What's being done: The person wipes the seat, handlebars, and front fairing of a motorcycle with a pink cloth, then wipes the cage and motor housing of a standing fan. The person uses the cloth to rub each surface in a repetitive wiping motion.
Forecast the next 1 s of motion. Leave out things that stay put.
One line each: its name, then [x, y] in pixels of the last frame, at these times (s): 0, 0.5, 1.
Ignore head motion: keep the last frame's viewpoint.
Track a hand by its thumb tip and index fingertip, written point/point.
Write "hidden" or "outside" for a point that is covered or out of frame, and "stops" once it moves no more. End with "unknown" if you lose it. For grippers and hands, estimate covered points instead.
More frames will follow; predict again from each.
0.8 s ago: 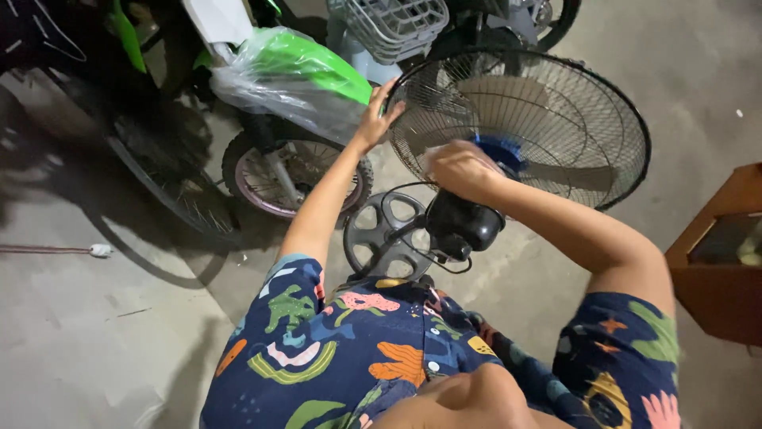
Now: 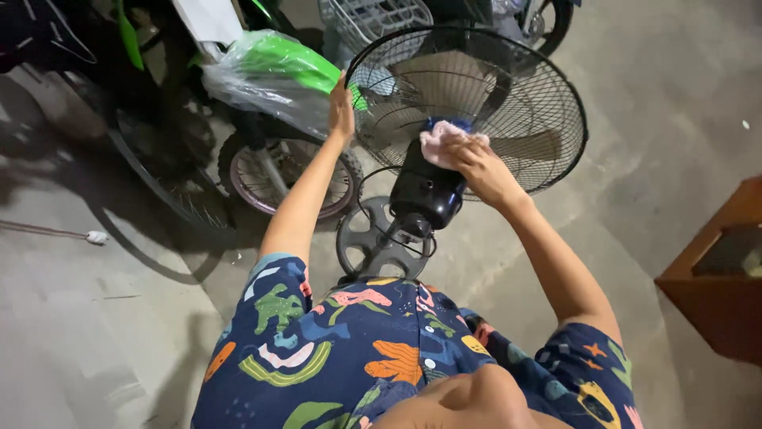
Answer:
pink cloth: [445, 143] [485, 129] [389, 186]
black standing fan: [446, 133] [440, 158] [378, 194]
left hand: [348, 84]/[345, 67] [412, 95]/[402, 61] [340, 229]/[321, 201]
right hand: [475, 145]/[445, 140] [468, 143]/[465, 135] [413, 185]/[389, 166]

